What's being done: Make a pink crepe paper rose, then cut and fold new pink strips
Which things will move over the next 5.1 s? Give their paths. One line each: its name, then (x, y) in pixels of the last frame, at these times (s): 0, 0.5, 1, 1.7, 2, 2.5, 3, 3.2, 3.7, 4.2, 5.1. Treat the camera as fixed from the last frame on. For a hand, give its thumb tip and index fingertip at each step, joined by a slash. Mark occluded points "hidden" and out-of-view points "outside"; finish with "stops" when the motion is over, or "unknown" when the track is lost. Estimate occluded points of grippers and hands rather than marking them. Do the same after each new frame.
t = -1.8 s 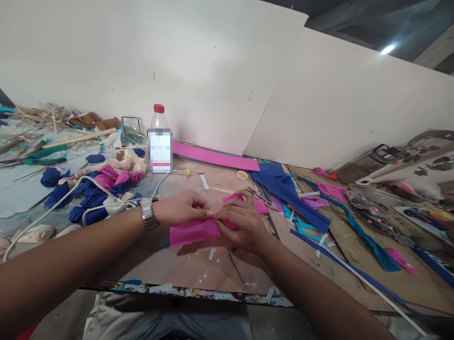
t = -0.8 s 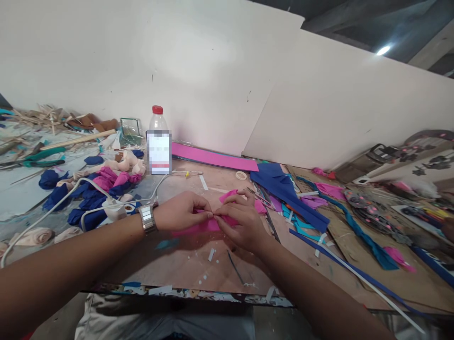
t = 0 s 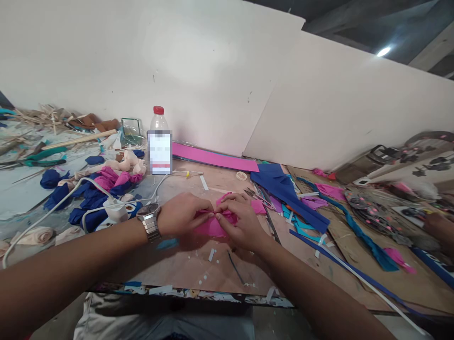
left hand: (213, 215)/(211, 218) (216, 218)/(207, 224) (213, 220)/(211, 229) (215, 215)/(208, 224) (216, 214)/(210, 221) (213, 216)/(210, 218) (214, 218)/(212, 220) (213, 217)/(209, 219) (214, 215)/(211, 218) (212, 214)/(210, 219) (215, 214)/(214, 221)

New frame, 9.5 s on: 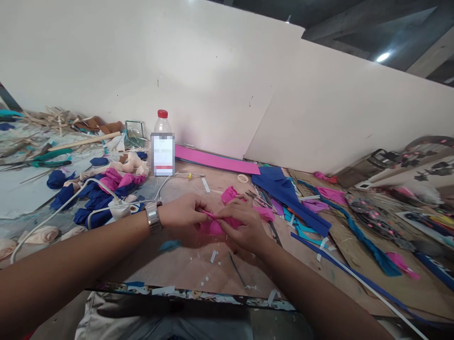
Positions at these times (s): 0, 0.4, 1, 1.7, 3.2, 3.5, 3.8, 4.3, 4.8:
left hand: (213, 220)/(212, 227) (217, 217)/(212, 224) (217, 214)/(214, 218) (216, 218)/(214, 218) (217, 216)/(210, 225) (219, 217)/(211, 226) (216, 218)/(214, 225) (219, 216)/(214, 224) (216, 215)/(214, 216)

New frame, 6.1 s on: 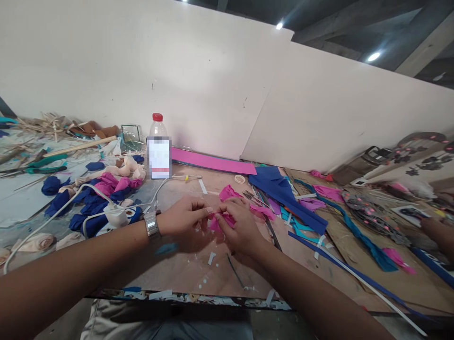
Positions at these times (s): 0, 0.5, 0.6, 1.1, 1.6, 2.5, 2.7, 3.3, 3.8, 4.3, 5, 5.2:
left hand: (217, 210)/(209, 225) (214, 225)/(213, 228) (215, 225)/(213, 230) (216, 218)/(210, 228) (207, 222)/(209, 227) (216, 216)/(207, 227) (217, 211)/(208, 227) (215, 218)/(210, 225) stops

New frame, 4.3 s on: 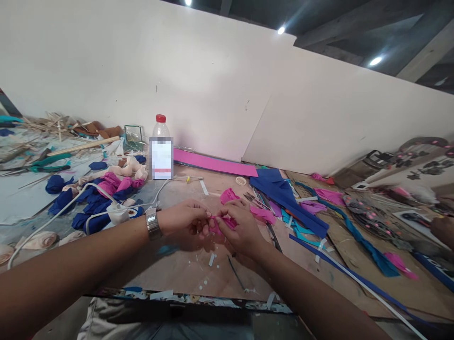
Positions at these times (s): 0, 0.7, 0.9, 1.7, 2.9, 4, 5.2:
left hand: (215, 217)/(210, 229) (214, 219)/(213, 223) (214, 216)/(214, 219) (218, 212)/(212, 223) (212, 221)/(213, 221) (215, 215)/(216, 217) (214, 215)/(219, 216)

